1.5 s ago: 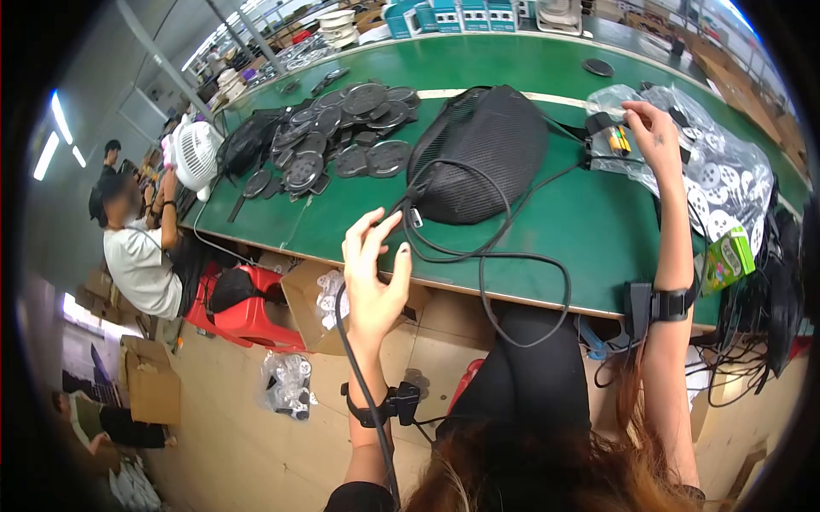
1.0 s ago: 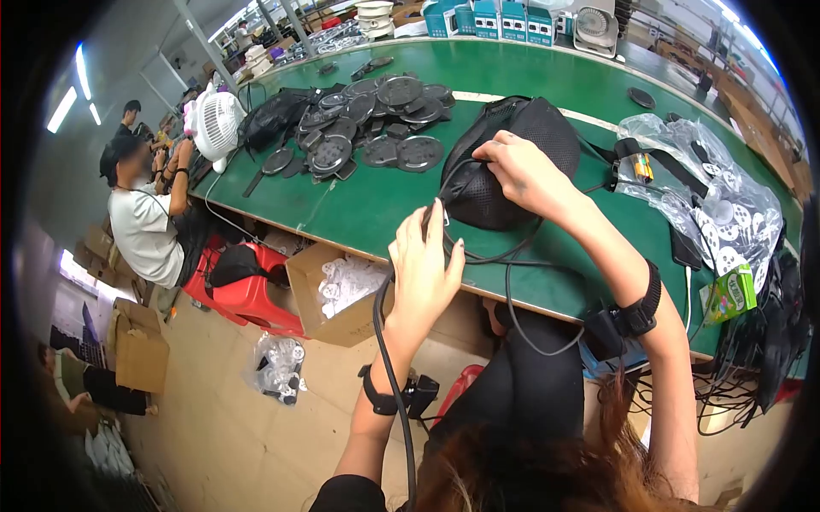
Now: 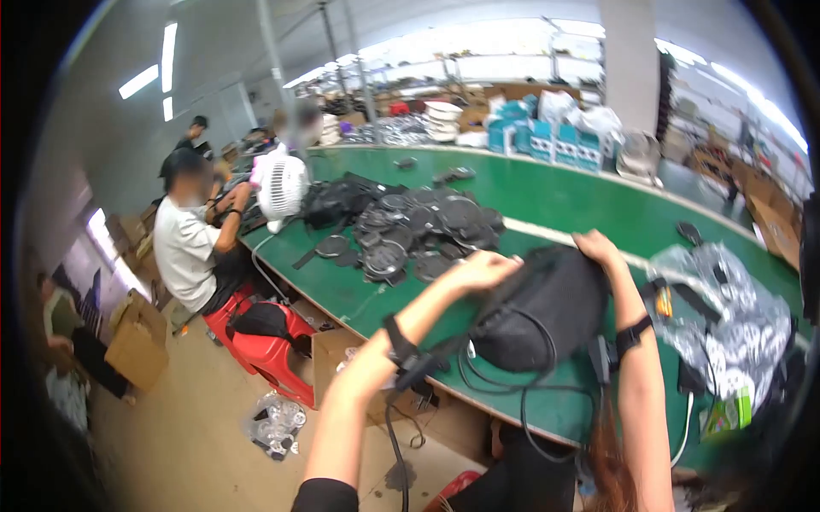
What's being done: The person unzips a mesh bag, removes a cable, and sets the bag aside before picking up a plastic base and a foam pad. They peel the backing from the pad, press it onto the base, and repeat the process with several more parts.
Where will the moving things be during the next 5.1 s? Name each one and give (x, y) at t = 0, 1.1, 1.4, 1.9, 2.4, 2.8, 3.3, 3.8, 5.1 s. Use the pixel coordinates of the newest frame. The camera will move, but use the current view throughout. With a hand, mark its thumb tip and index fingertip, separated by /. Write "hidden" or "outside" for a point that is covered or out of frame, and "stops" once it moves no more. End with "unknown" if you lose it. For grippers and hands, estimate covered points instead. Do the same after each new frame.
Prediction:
black mesh zip bag: (541, 307) (538, 318) (541, 318) (533, 322) (539, 313) (542, 309) (550, 298) (547, 301) (441, 216)
black cable: (525, 387) (525, 387) (525, 387) (525, 387) (525, 387) (525, 387) (525, 387) (525, 387) (496, 406)
left hand: (519, 270)/(509, 274) (551, 280)/(537, 248) (570, 240)/(547, 257) (560, 247)/(545, 242) (558, 277)/(530, 272) (551, 289)/(529, 294) (553, 279)/(526, 286) (530, 301)/(519, 296) (415, 303)/(419, 263)
right hand: (572, 232)/(580, 237) (557, 247)/(562, 246) (565, 244)/(569, 242) (531, 273)/(538, 272) (523, 307)/(534, 308) (513, 324)/(522, 324) (499, 328)/(514, 332) (577, 345)/(581, 344) (493, 437)/(487, 410)

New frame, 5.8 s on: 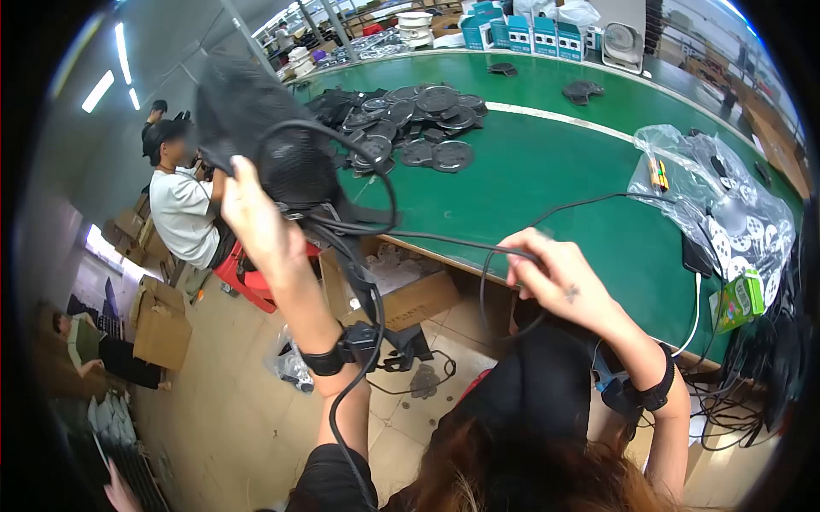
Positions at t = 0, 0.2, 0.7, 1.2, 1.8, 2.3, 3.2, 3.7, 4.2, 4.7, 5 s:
black mesh zip bag: (266, 138) (326, 165) (359, 172) (385, 173) stops
black cable: (493, 248) (508, 236) (537, 182) (540, 211) stops
round black plastic base: hidden hidden hidden hidden hidden hidden (669, 107) (674, 119) (613, 44) (557, 131) (553, 145)
round black plastic base: hidden hidden hidden hidden hidden hidden (669, 115) (669, 134) (635, 76) (598, 169) (598, 171)
left hand: (238, 158)/(256, 153) (304, 179)/(319, 191) (404, 169)/(382, 167) (420, 289)/(409, 257) (457, 239)/(460, 195) (453, 235)/(444, 190) (139, 143)/(185, 26) (555, 75)/(562, 81) (541, 81)/(550, 90) (560, 118)/(557, 115) (560, 138)/(549, 125)
right hand: (517, 262)/(504, 253) (537, 242)/(522, 245) (560, 168)/(552, 161) (461, 396)/(428, 346) (469, 390)/(481, 373) (554, 487)/(517, 457) (659, 84)/(667, 86) (668, 120)/(680, 124) (630, 65)/(626, 57) (612, 146)/(610, 142) (612, 146)/(611, 142)

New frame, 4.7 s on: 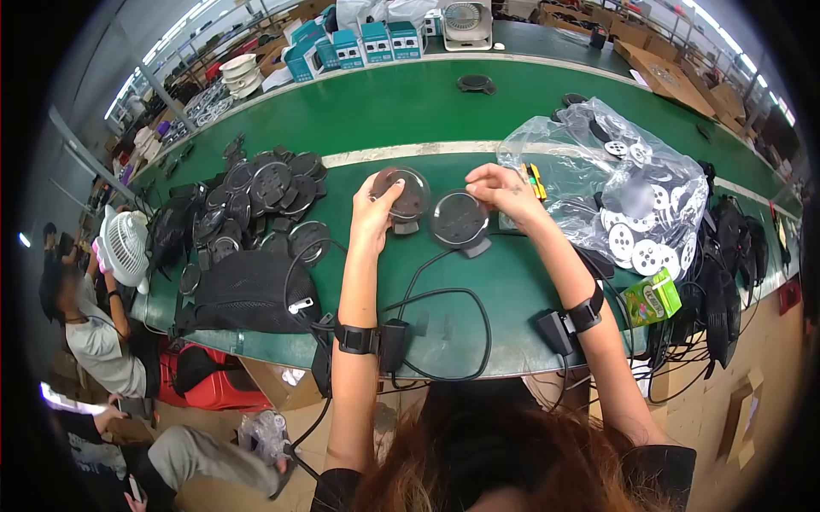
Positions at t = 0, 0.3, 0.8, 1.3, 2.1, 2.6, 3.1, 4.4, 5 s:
yellow tool with green light: (533, 182) (533, 182) (533, 182) (555, 122) (340, 258) stops
round black plastic base: (401, 196) (402, 205) (420, 194) stops
round black plastic base: (459, 219) (461, 213) (478, 206) stops
left hand: (401, 179)/(398, 170) (408, 193)/(392, 177) (477, 240)/(481, 209) (472, 242)/(476, 212) (481, 244)/(483, 211) (472, 234)/(466, 196) (475, 224)/(468, 193) (473, 238)/(462, 208) (476, 223)/(471, 189)
right hand: (469, 189)/(467, 180) (470, 179)/(468, 172) (555, 163)/(562, 165) (544, 126)/(554, 119) (338, 262)/(331, 245) (311, 259)/(300, 246) (243, 242)/(213, 245) (301, 252)/(269, 245) (277, 150)/(278, 142)

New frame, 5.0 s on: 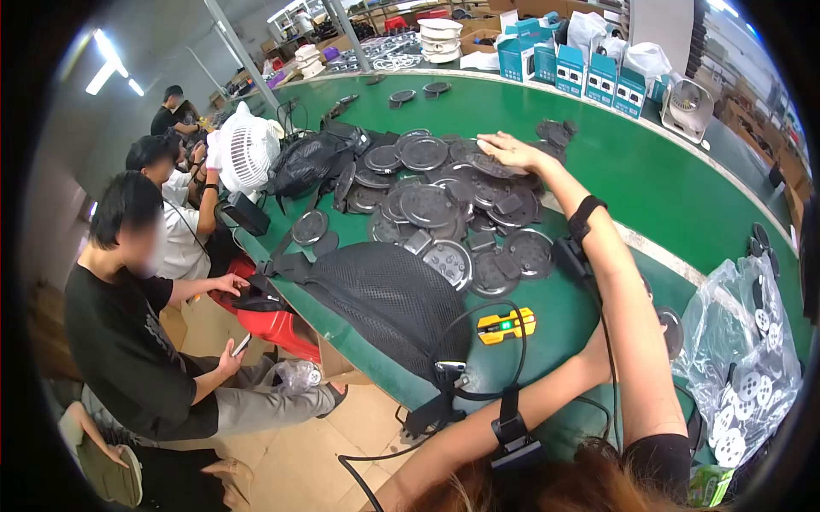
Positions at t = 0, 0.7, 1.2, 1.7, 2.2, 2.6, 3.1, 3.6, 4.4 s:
green drink carton: (709, 486) (709, 486) (709, 486) (709, 486) (715, 484) hidden outside hidden hidden
left hand: (653, 359)/(667, 323) (641, 377)/(655, 337) (644, 365)/(663, 324) (642, 369)/(663, 329) (699, 432)/(728, 392) (699, 433)/(715, 422) (695, 440)/(714, 422) (698, 439)/(714, 423) (747, 400)/(745, 382)
right hand: (478, 147)/(478, 136) (513, 192)/(508, 160) (732, 344)/(733, 337) (727, 421)/(757, 386) unknown

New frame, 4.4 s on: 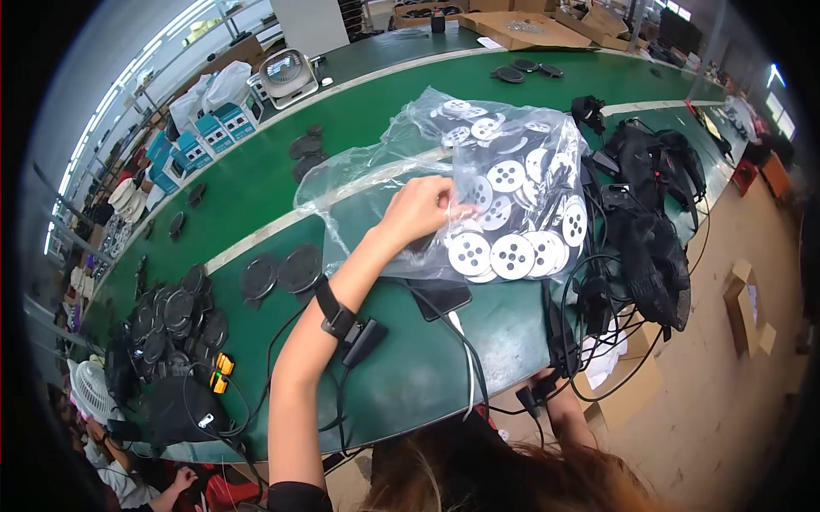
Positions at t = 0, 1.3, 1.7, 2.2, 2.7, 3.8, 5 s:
clear plastic bag of foam pads: (468, 192) (488, 171) (474, 163) (476, 176) (478, 186) (461, 190) (477, 209)
left hand: (467, 214)/(444, 207) (528, 188)/(533, 157) (523, 178)/(525, 157) (461, 179)/(468, 163) (426, 222)/(451, 181) (538, 241)/(538, 207) (399, 274)/(440, 200)
right hand: (503, 346)/(508, 325) (591, 427)/(597, 388) (560, 199)/(580, 188) (608, 182)/(609, 175) (608, 180)/(606, 171) (594, 184)/(584, 173) (474, 413)/(480, 402)

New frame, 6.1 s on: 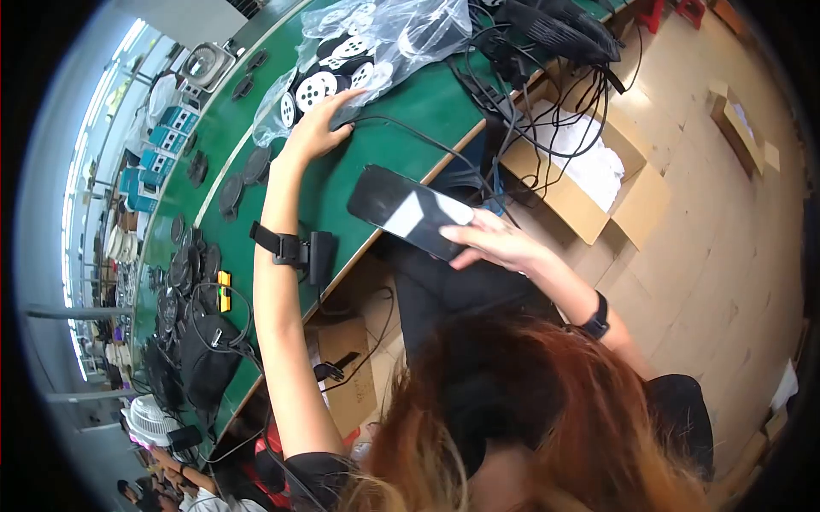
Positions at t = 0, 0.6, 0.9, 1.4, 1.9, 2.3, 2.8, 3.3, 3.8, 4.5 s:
clear plastic bag of foam pads: (359, 54) (370, 52) (359, 57) (358, 64) (361, 51) (351, 48) (334, 50) (358, 42) (360, 48) (295, 75)
black smartphone: (410, 212) (426, 256) (436, 249) (424, 244) hidden hidden hidden hidden hidden hidden
white charging cable: (493, 205) (471, 215) (454, 227) (457, 224) hidden hidden hidden hidden hidden hidden
left hand: (348, 127)/(363, 89) (377, 112)/(368, 84) (376, 137)/(371, 86) (387, 120)/(371, 86) (388, 118)/(369, 86) (386, 120)/(364, 87) (375, 125)/(361, 86) (337, 100)/(315, 62) (369, 105)/(340, 66) (244, 127)/(249, 122)
right hand: (447, 225)/(433, 221) (469, 274)/(456, 252) (476, 268)/(472, 249) (437, 248)/(439, 234) (407, 146)/(408, 142) (433, 160)/(431, 152) (424, 171)/(420, 161) (385, 230)/(381, 215) (407, 312)/(391, 302) (245, 104)/(246, 96)

